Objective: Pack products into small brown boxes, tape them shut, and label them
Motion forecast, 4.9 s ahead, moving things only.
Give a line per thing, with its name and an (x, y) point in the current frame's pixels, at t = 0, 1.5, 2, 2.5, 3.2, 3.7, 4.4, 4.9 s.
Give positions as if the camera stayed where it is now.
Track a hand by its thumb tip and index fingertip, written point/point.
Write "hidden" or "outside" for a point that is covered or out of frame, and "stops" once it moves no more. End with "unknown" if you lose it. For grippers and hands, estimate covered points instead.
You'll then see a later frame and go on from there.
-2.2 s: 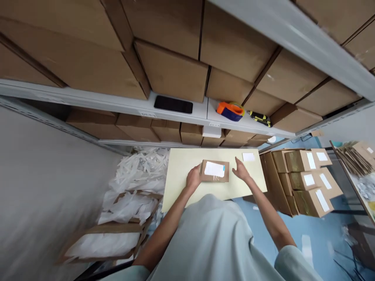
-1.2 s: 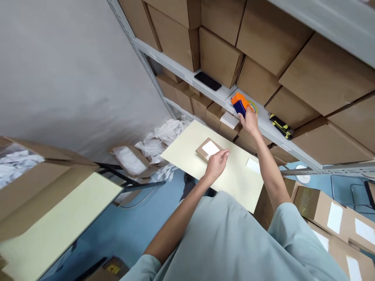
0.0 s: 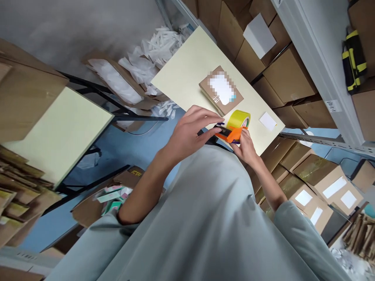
small brown cardboard box: (221, 91) (221, 91) (221, 91) (221, 91) (221, 91) (221, 91) (220, 86) (227, 95)
orange and blue tape dispenser with yellow tape: (234, 127) (237, 131) (236, 133) (238, 137) (241, 133) (242, 129) (231, 132) (234, 142)
left hand: (223, 130)/(224, 121) (209, 134)/(211, 132) (201, 140)/(205, 138) (191, 148)/(197, 146) (205, 111)/(206, 114) (210, 99)/(212, 101) (226, 98)/(216, 91) (223, 105)/(214, 99)
right hand: (228, 141)/(228, 136) (230, 145)/(230, 142) (231, 147)/(227, 142) (230, 149)/(232, 148) (232, 139)/(238, 136) (234, 133)/(239, 131) (225, 137)/(229, 136) (231, 145)/(234, 144)

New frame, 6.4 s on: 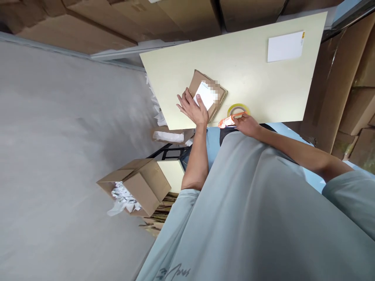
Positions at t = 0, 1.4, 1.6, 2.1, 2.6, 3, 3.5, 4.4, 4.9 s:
small brown cardboard box: (206, 95) (193, 106) (194, 105) (195, 105) (192, 105) (193, 109) (193, 109) (193, 109) (196, 108)
orange and blue tape dispenser with yellow tape: (234, 116) (233, 115) (249, 103) (237, 86) (206, 8) hidden hidden hidden hidden
left hand: (197, 92)/(187, 86) (219, 102)/(216, 100) (221, 104)/(217, 100) (220, 106)/(218, 99) (215, 102)/(214, 93) unknown
right hand: (237, 125)/(234, 117) (239, 120)/(234, 115) (251, 110)/(246, 104) (235, 97)/(236, 91) unknown

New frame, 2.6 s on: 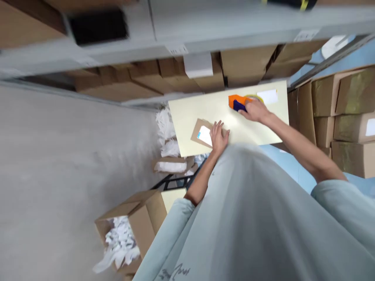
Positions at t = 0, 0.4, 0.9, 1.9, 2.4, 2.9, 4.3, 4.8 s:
small brown cardboard box: (208, 134) (209, 137) (209, 137) (209, 137) (211, 136) (214, 131) (233, 116) (232, 115)
orange and blue tape dispenser with yellow tape: (228, 86) (203, 13) (202, 5) hidden hidden hidden (197, 8) (197, 8)
left hand: (229, 130)/(227, 124) (169, 21)/(185, 30) (159, 30)/(173, 39) (243, 100)/(240, 105) (203, 123)/(198, 121) (198, 125)/(199, 124) (224, 130)/(221, 122) (260, 105)/(258, 98)

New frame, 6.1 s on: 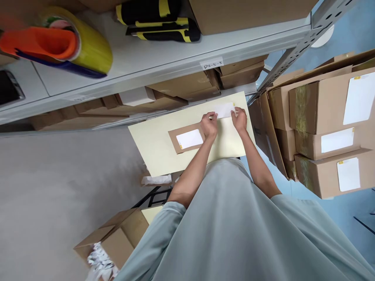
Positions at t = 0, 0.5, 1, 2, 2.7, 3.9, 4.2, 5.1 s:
white label with yellow corner mark: (224, 110) (231, 109) (240, 107) (246, 111) (209, 124) (8, 247) (8, 244) (22, 231)
left hand: (215, 114)/(216, 113) (233, 115)/(233, 111) (233, 119)/(234, 110) (230, 116)/(234, 105) (209, 132)/(215, 136) (51, 255)/(79, 231) (44, 253)/(73, 228) (40, 236)/(57, 226)
right hand: (230, 111)/(232, 108) (233, 102)/(234, 105) (246, 99)/(245, 101) (256, 109)/(253, 114) (210, 139)/(207, 135) (27, 262)/(16, 226) (23, 258)/(17, 218) (30, 243)/(59, 222)

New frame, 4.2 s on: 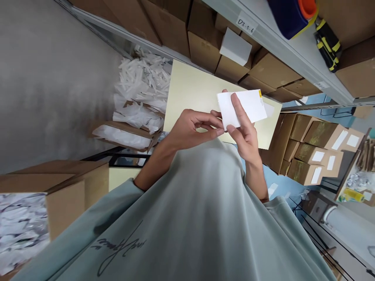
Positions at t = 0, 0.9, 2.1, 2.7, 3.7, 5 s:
white label with yellow corner mark: (242, 109) (197, 105) (241, 137) (269, 119) (277, 120) (248, 118)
left hand: (228, 134)/(222, 129) (203, 120)/(200, 120) (161, 75)/(158, 77) (275, 125)/(261, 125) (275, 124)/(260, 122) (241, 115)/(236, 115)
right hand: (222, 128)/(227, 93) (198, 120)/(205, 117) (254, 141)/(251, 145) (282, 120)/(275, 126) (256, 133)/(252, 133) (257, 119)/(258, 122)

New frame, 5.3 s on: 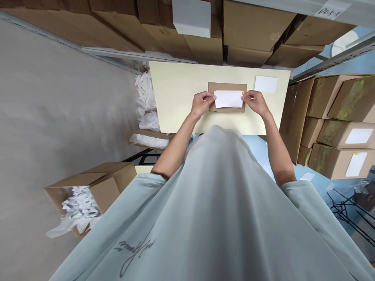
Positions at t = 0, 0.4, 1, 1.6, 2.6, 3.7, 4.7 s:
small brown cardboard box: (227, 98) (227, 98) (227, 98) (226, 98) (226, 98) (225, 118) (274, 139)
white label with yellow corner mark: (229, 99) (228, 99) (228, 99) (228, 99) (227, 99) hidden (287, 131)
left hand: (218, 97)/(213, 98) (218, 97)/(213, 98) (218, 98)/(215, 98) (218, 98)/(214, 96) (220, 102)/(217, 90) (210, 116)/(210, 117) (258, 136)/(255, 126)
right hand: (237, 96)/(243, 99) (238, 97)/(242, 100) (239, 98)/(243, 100) (237, 94)/(243, 95) (236, 101)/(236, 90) (239, 123)/(238, 122) (284, 152)/(288, 147)

